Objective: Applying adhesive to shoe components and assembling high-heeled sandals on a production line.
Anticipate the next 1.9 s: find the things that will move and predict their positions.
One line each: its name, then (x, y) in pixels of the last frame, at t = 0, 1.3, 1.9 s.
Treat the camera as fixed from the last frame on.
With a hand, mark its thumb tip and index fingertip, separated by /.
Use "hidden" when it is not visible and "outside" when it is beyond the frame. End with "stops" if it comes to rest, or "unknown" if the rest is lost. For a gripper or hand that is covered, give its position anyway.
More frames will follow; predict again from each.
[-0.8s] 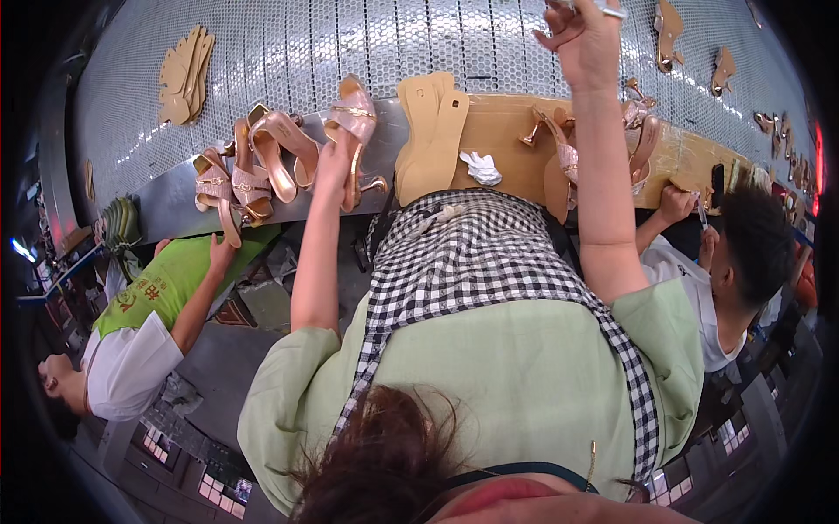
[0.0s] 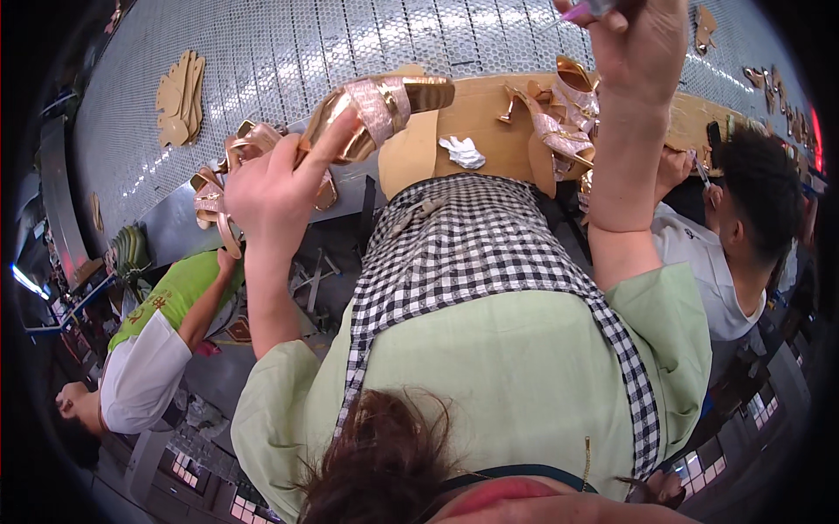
rose-gold glitter high-heeled sandal: (370, 114) (406, 151) (401, 150)
white glue syringe with pink tip: (596, 8) (563, 77) (578, 88)
left hand: (317, 155)/(342, 106) (351, 175)/(392, 151) (338, 173)/(404, 153)
right hand: outside (534, 34)/outside (531, 41)/(509, 106)

